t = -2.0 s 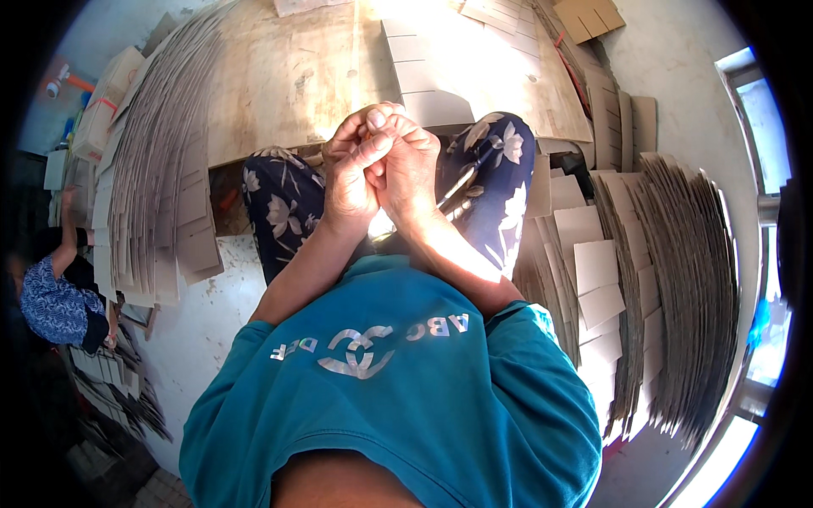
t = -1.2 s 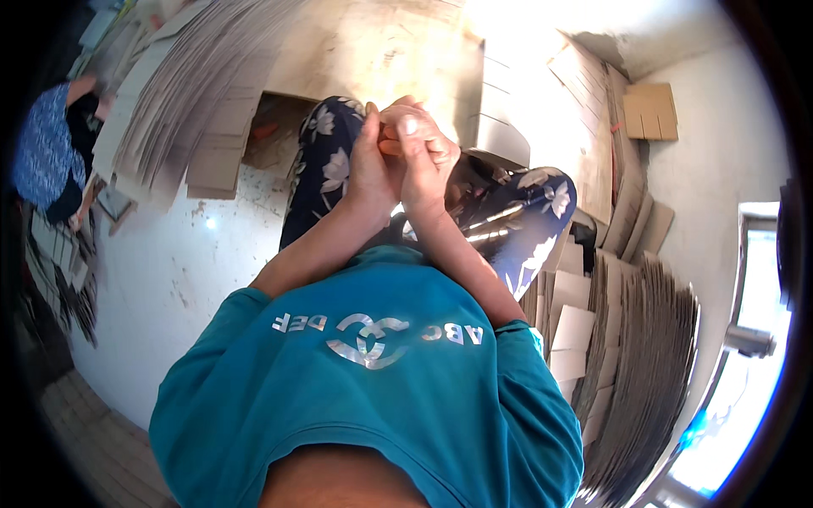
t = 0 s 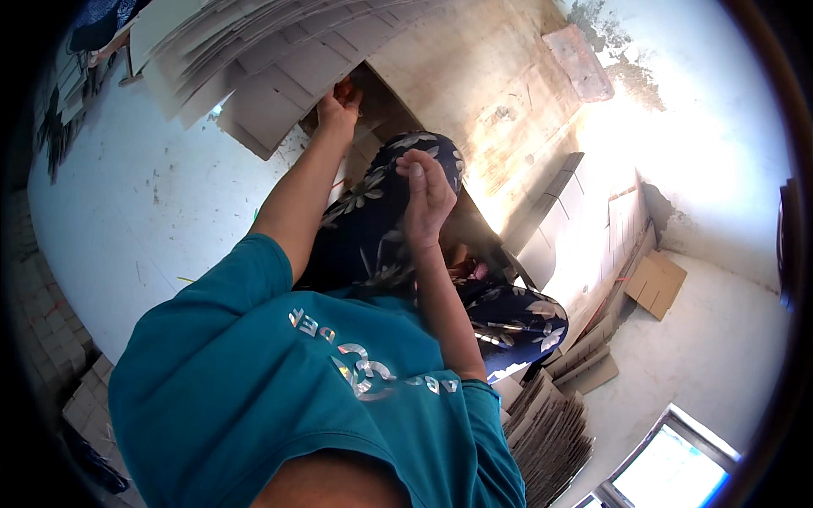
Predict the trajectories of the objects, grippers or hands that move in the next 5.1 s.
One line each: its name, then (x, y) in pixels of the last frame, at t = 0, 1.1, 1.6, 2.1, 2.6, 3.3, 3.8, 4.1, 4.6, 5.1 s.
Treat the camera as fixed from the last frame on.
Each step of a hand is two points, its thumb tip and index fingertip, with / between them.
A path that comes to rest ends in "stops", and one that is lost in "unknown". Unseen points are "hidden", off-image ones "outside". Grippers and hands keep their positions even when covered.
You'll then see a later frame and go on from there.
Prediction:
stack of slotted cardboard dividers: (556, 222) (556, 222) (556, 222) (556, 222) (545, 225) (531, 207) (529, 214) (540, 224) (545, 230) (560, 317)
left hand: (329, 80)/(337, 80) (388, 128)/(393, 121) (413, 120)/(417, 115) (508, 220)/(507, 200) (507, 246)/(515, 232) (488, 237)/(478, 223) (491, 255)/(480, 246) (490, 269)/(483, 255) (503, 224)/(511, 215) (581, 179)/(578, 181)
right hand: (418, 162)/(412, 154) (417, 161)/(413, 155) (515, 253)/(517, 249) (543, 278)/(545, 293) (527, 257)/(533, 263) (503, 272)/(502, 262) (507, 278)/(476, 253) (504, 276)/(491, 258) (511, 304)/(510, 290) (528, 405)/(536, 389)

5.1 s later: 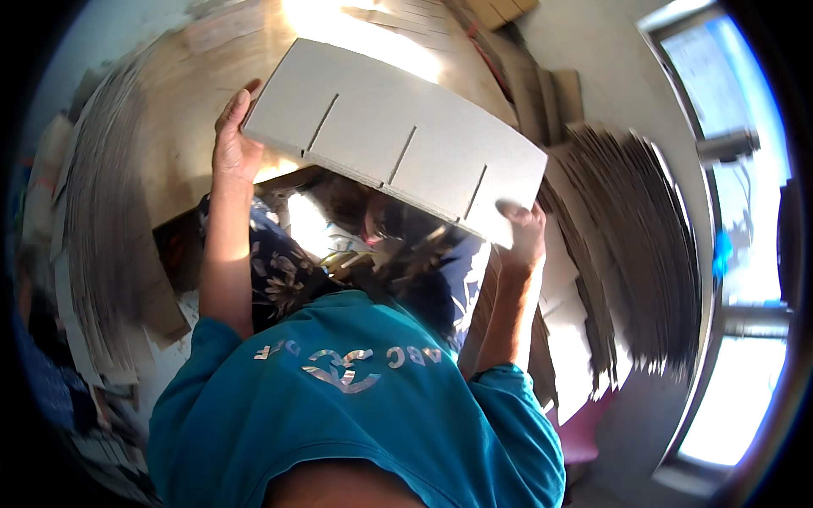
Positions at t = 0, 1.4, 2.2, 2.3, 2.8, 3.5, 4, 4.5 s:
stack of slotted cardboard dividers: (396, 140) (463, 182) (526, 169) (543, 173) (647, 203) (721, 299) (714, 320) (711, 327)
left hand: (238, 94)/(260, 83) (375, 143)/(376, 118) (404, 130)/(406, 111) (429, 133)/(429, 114) (581, 145)/(569, 120) (409, 70)/(391, 52) (275, 53)/(273, 50) (261, 56)/(260, 53)
right hand: (506, 213)/(501, 189) (538, 253)/(536, 231) (533, 250)/(537, 205) (502, 224)/(528, 194) (624, 212)/(635, 209) (730, 328)/(726, 327) (716, 348)/(712, 350) (714, 353)/(708, 353)

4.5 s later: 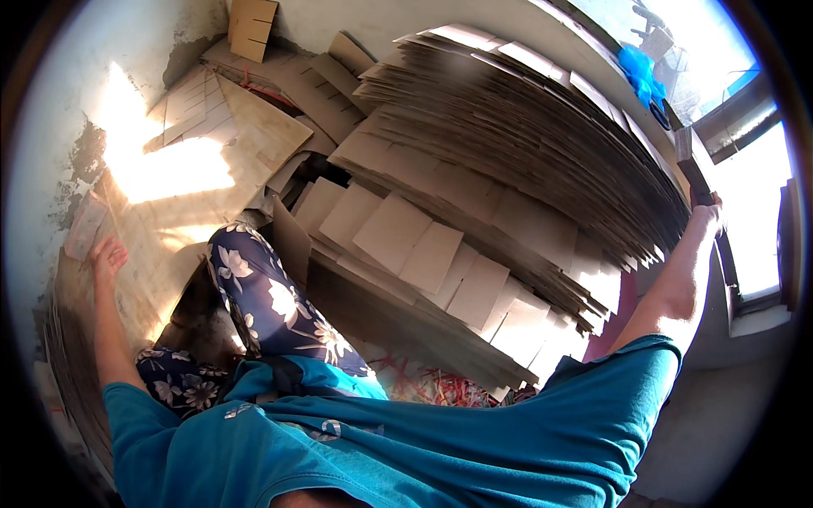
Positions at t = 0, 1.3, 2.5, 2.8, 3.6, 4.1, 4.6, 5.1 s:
single slotted cardboard divider: (290, 241) (290, 241) (290, 241) (290, 241) (290, 241) (294, 233) (209, 99) (200, 93)
right hand: (716, 189)/(710, 193) (714, 173)/(718, 186) unknown

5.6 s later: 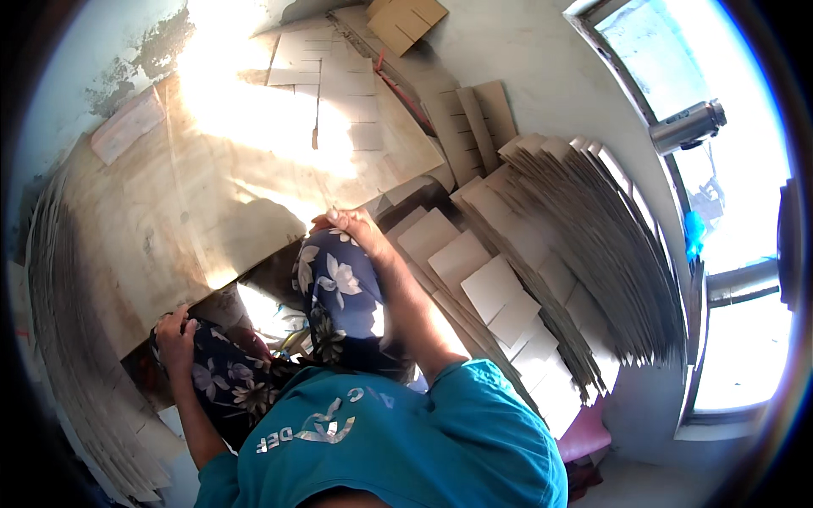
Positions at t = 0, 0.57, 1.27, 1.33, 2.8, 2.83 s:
steel thermos bottle: (686, 127) (686, 127) (686, 127) (686, 123) (270, 199) (252, 219)
left hand: (191, 327)/(184, 308) (215, 335)/(208, 315) (178, 314)/(174, 299) (179, 315)/(174, 299) (308, 246)/(214, 135) (292, 269)/(204, 155)
right hand: (332, 210)/(322, 212) (428, 212)/(442, 191) (692, 123)/(690, 136) (690, 122)/(687, 129) (393, 181)/(375, 211) (343, 225)/(336, 253)

